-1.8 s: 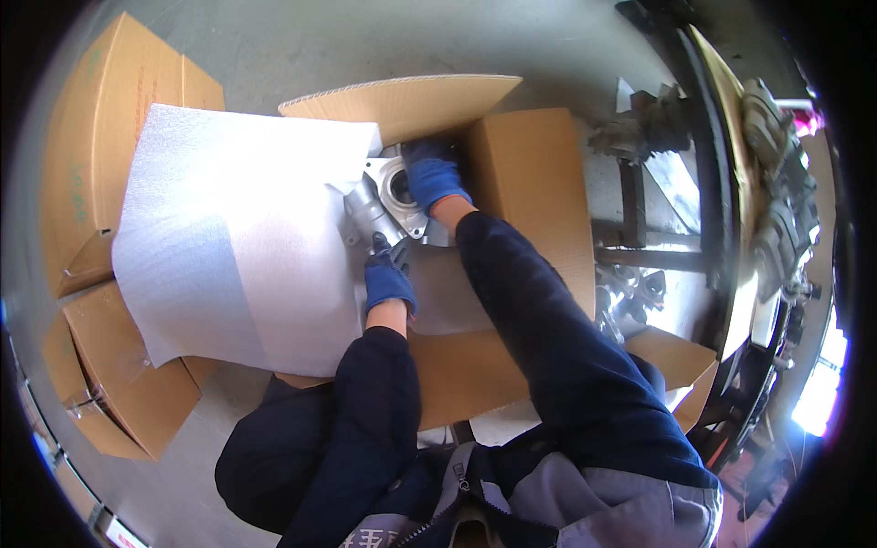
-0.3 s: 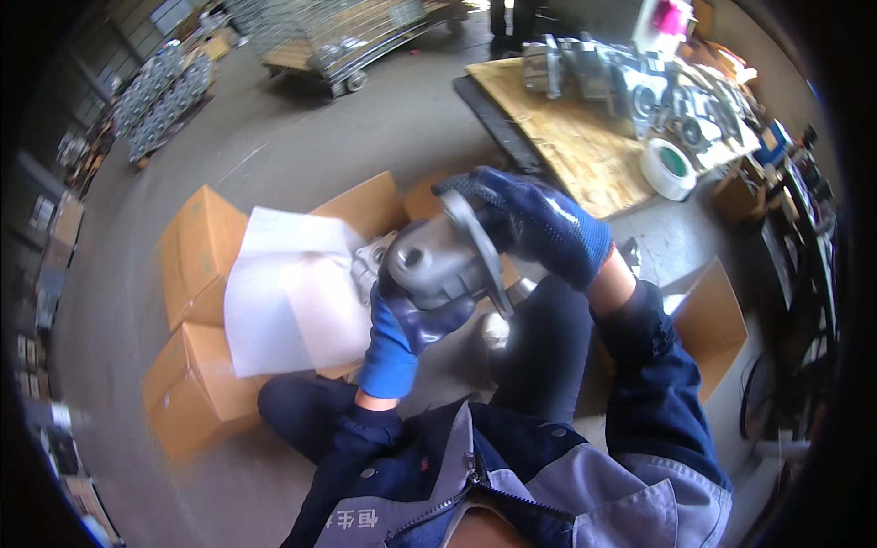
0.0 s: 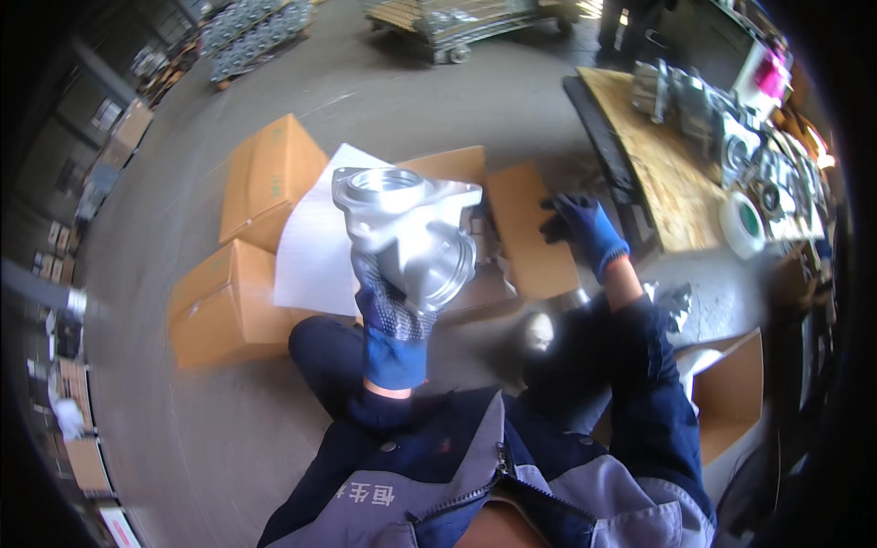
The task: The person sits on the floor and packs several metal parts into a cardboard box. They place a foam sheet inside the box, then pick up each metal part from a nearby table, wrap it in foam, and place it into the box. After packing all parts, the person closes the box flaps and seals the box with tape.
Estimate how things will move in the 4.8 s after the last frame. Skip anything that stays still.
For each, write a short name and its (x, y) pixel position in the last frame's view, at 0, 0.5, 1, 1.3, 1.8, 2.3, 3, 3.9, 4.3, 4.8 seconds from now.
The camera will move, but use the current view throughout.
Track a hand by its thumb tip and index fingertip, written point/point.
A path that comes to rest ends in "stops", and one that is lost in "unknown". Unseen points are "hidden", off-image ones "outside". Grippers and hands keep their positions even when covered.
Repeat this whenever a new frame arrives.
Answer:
flanged metal housing: (407, 230) (342, 232) (366, 230) (367, 245) (415, 238) (422, 279) (433, 295) (434, 318) (439, 295) hidden
flanged metal housing: (652, 90) (652, 90) (652, 90) (652, 90) (652, 90) (652, 90) (652, 90) (652, 90) (649, 81) (614, 152)
left hand: (411, 277)/(379, 237) (340, 299)/(376, 263) (348, 293)/(383, 266) (360, 286)/(372, 246) (399, 263)/(405, 215) (398, 277)/(402, 269) (440, 285)/(437, 291) (444, 314)/(435, 315) (447, 267)/(438, 263) (548, 213)/(535, 151)
right hand: (550, 194)/(536, 201) (547, 208)/(541, 220) (543, 208)/(537, 220) (543, 217)/(540, 226) (525, 233)/(523, 234) (501, 323)/(502, 313) (503, 333)/(502, 317) (501, 292)/(499, 280) (634, 84)/(655, 74) (633, 142)/(629, 125)

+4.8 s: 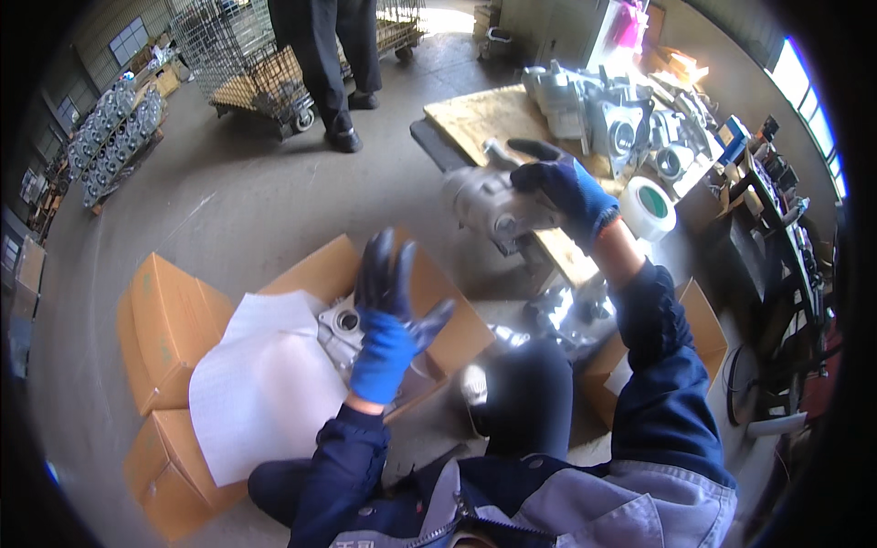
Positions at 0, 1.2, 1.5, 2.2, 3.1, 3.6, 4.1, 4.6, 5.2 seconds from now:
flanged metal housing: hidden hidden hidden hidden hidden hidden hidden (359, 351) (334, 368)
flanged metal housing: (496, 203) (263, 383) (266, 375) hidden hidden (366, 360) (390, 365) (409, 372) (405, 371)
left hand: (443, 298)/(407, 245) (224, 397)/(254, 345) (251, 406)/(289, 351) unknown
right hand: (514, 187)/(506, 164) (430, 298)/(430, 294) (423, 296)/(426, 298) (424, 307)/(422, 300) (426, 354)/(433, 352) (442, 330)/(450, 327) (440, 331)/(448, 326) (437, 335)/(435, 331) (401, 377)/(417, 364)

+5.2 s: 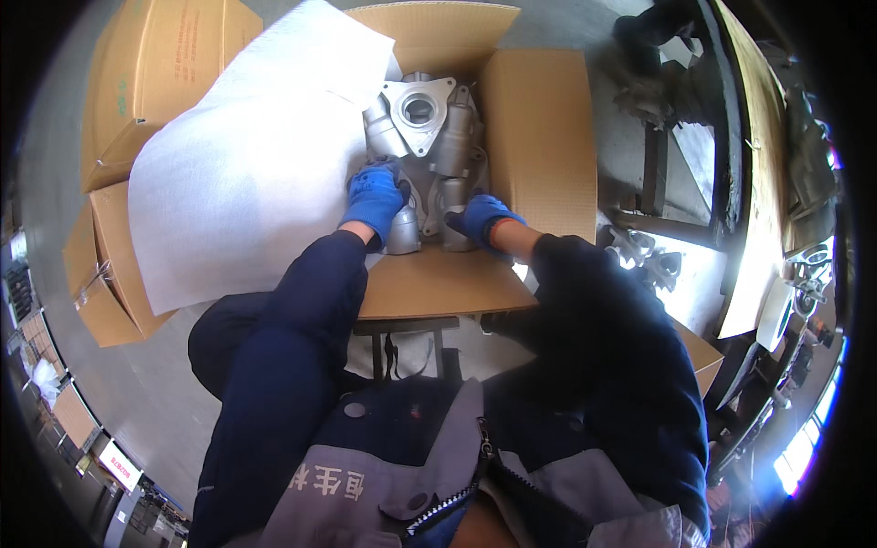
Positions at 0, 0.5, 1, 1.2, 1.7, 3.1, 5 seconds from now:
flanged metal housing: (397, 216) (380, 207) (377, 201) (384, 204) (397, 192) (387, 199) (400, 232)
flanged metal housing: (454, 212) (452, 219) (450, 213) (451, 213) (451, 201) (453, 211) (462, 250)
left hand: (401, 179)/(396, 172) (416, 223)/(415, 190) (414, 222)/(412, 189) (415, 221)/(411, 188) (436, 213)/(428, 198) (458, 187)/(457, 186) (389, 167)/(398, 163)
right hand: (445, 218)/(468, 209) (441, 198)/(469, 199) (444, 194)/(472, 185) (442, 199)/(474, 184) (432, 169)/(474, 142) (479, 172)/(484, 159) (775, 128)/(773, 91)

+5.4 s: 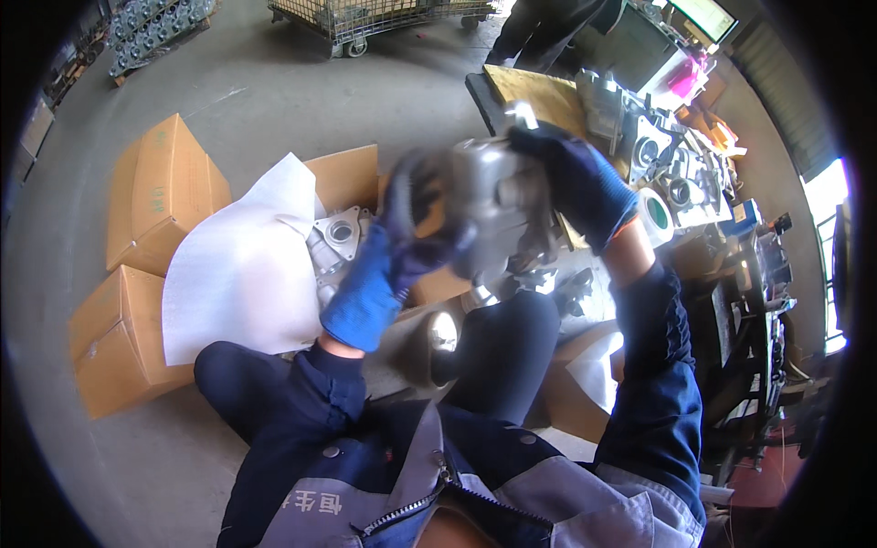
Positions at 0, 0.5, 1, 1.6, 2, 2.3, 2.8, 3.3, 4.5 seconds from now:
flanged metal housing: (496, 205) (297, 261) (247, 264) (285, 325) (299, 334) (339, 244) (354, 285) (358, 295) (343, 294)
left hand: (457, 234)/(416, 165) (318, 310)/(283, 277) (278, 325)/(225, 303) (305, 327)/(256, 255) (335, 372)/(305, 254) (336, 268)/(320, 200) (335, 315)/(336, 312) (350, 320)/(345, 318) (179, 272)/(135, 256)
right hand: (523, 168)/(504, 135) (449, 222)/(423, 212) (423, 284)/(403, 279) (429, 315)/(403, 300) (456, 279)/(413, 216) (372, 215)/(339, 181) (362, 302)/(342, 277) (366, 320)/(361, 303) (365, 277)/(376, 278)

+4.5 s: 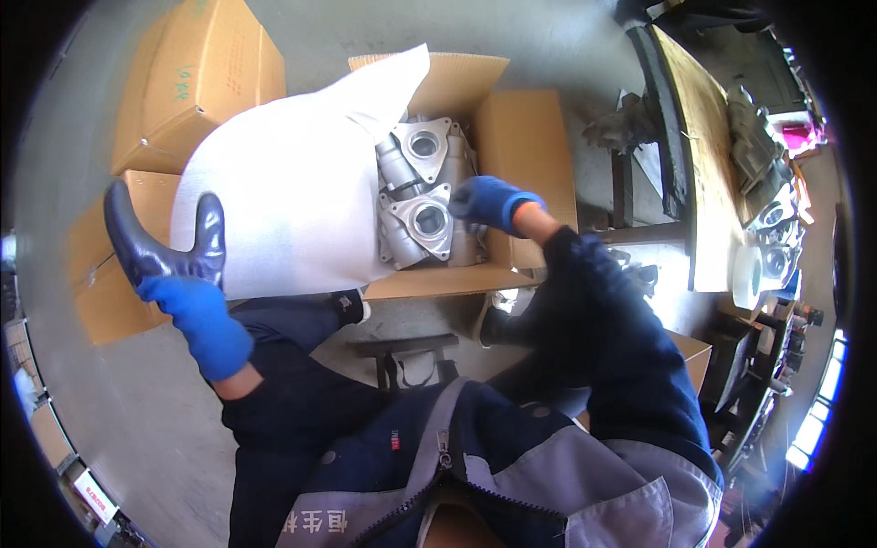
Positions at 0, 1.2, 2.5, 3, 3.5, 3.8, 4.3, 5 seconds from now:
white foam sheet: (281, 192) (474, 182) (492, 206) stops
flanged metal housing: hidden hidden (796, 157) (791, 175) (707, 250) (521, 140) (406, 241) (343, 208)
left hand: (203, 191)/(137, 176) (439, 177)/(447, 131) (403, 160)/(385, 118) (454, 142)/(436, 82) (624, 189)/(604, 132) (464, 255)/(437, 202) (271, 349)/(268, 323) (343, 347)/(359, 341)
right hand: (452, 214)/(462, 216) (502, 257)/(495, 225) (766, 120)/(773, 123) (753, 131)/(749, 128) (723, 237)/(757, 178) (617, 454)/(639, 367) (563, 358)/(538, 311) (492, 274)/(459, 237)

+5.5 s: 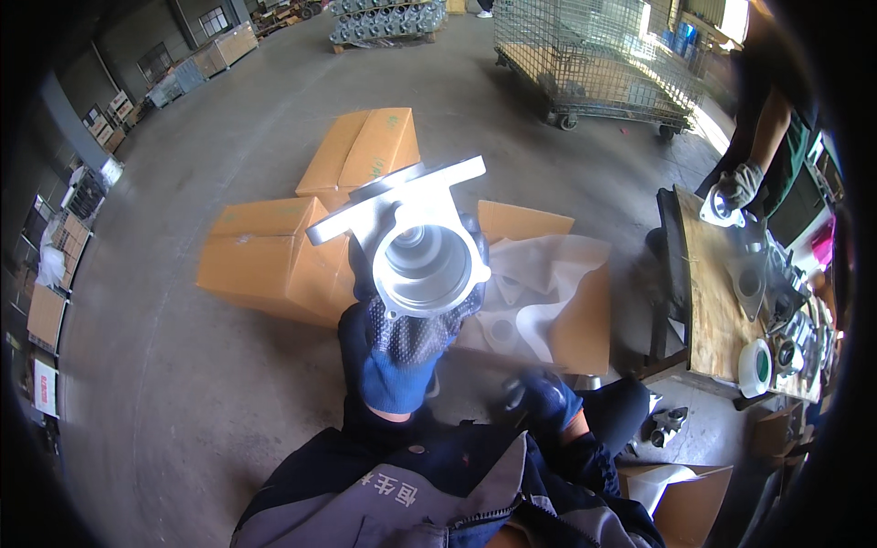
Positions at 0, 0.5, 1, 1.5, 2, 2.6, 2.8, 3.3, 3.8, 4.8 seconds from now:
flanged metal housing: (411, 240) (437, 240) (430, 240) (458, 303) (485, 261) (503, 289) (500, 289) (500, 269) (487, 267) (488, 267)
left hand: (378, 225)/(445, 207) (399, 259)/(445, 235) (399, 284)/(416, 226) (406, 315)/(410, 244) (493, 267)/(481, 247) (499, 300)/(492, 285) (494, 297)/(491, 288) (499, 265)/(493, 260) (495, 277)/(473, 259) (490, 278)/(478, 254)
right hand: (522, 378)/(505, 387) (516, 379)/(501, 392) (512, 385)/(497, 393) (510, 414)/(497, 397) (505, 400)/(494, 399) (499, 394)/(487, 396) (497, 396)/(485, 398) (494, 403)/(486, 398) (509, 387)/(499, 384) (713, 221)/(738, 219)

